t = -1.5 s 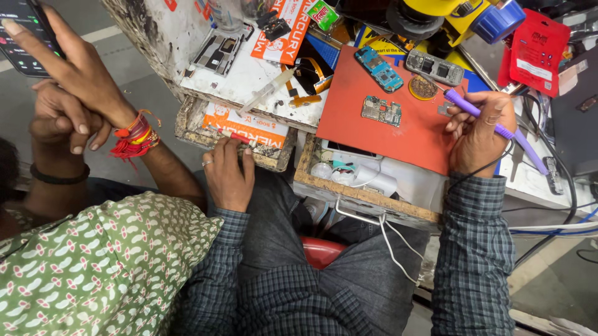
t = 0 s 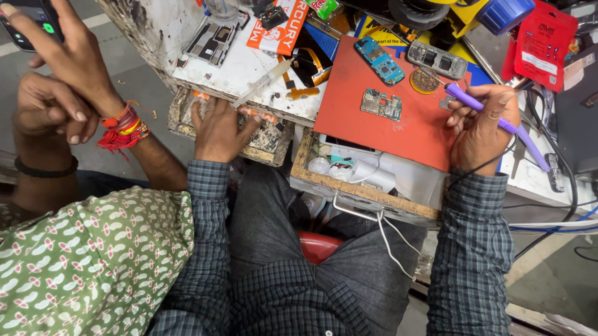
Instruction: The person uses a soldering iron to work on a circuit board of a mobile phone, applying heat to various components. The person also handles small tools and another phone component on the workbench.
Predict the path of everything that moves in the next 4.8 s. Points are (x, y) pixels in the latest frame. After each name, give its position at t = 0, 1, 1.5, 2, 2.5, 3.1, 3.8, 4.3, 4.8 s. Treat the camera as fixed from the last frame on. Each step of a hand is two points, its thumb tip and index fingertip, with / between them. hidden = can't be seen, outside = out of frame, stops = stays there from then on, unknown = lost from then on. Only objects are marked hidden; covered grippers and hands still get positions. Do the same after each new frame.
purple soldering iron: (473, 103) (471, 105) (475, 101) (474, 100) (475, 98) (475, 99) (475, 99) (480, 103) (490, 104)
left hand: (257, 117)/(238, 100) (274, 131)/(269, 115) (261, 131)/(258, 122) (213, 102)/(201, 94) (209, 120)/(202, 115) (229, 139)/(215, 137) (222, 164)/(221, 158) (232, 175)/(199, 170) (339, 198)/(338, 186)
right hand: (508, 98)/(474, 97) (508, 99)/(475, 98) (514, 98)/(478, 94) (511, 100)/(477, 99) (513, 100)/(477, 98) (515, 101)/(480, 98) (516, 101)/(479, 98) (520, 102)/(486, 98) (536, 104)/(494, 101)

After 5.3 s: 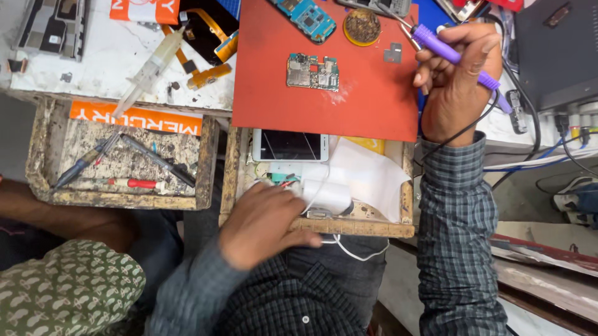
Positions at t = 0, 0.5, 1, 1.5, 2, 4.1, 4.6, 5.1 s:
purple soldering iron: (445, 51) (439, 53) (440, 53) (439, 54) (445, 50) (458, 48) (458, 48) (448, 52)
white paper roll: (327, 196) (309, 173) (357, 184) stops
left hand: (319, 246)/(292, 215) (285, 176)/(263, 172) (291, 186)/(302, 175) (271, 185)/(270, 185) (231, 201)/(227, 190) unknown
right hand: (494, 49)/(449, 47) (487, 60)/(443, 54) (485, 54)/(438, 47) (485, 54)/(440, 47) (495, 48)/(446, 42) (504, 31)/(454, 34) (501, 33)/(454, 35) (493, 37)/(450, 40)

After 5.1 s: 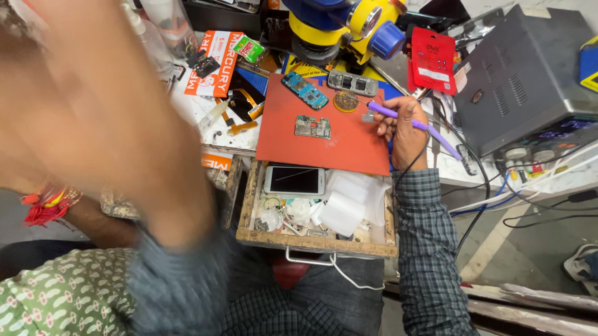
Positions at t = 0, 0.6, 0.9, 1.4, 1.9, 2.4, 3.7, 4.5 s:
purple soldering iron: (390, 113) (370, 125) (369, 126) (367, 127) (373, 129) (371, 129) stops
wooden drawer with white handle: (319, 210) (313, 201) (316, 188) stops
left hand: (112, 8)/outside (327, 227)/(307, 200) (331, 198)/(309, 172) (335, 190)/(314, 161) (329, 150)/(313, 118) (303, 135)/(307, 106) (303, 135)/(311, 100) (303, 135)/(312, 100)
right hand: (412, 102)/(391, 107) (383, 111)/(369, 122) (374, 112)/(366, 123) stops

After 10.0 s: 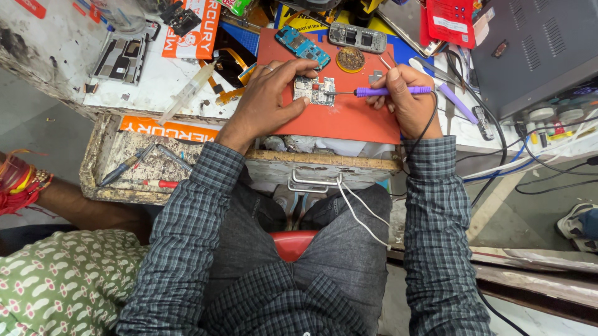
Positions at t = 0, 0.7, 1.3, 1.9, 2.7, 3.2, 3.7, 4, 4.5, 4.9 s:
right hand: (392, 71)/(377, 89) (396, 68)/(379, 87) (394, 70)/(379, 88) (389, 73)/(378, 88) (382, 78)/(377, 91) stops

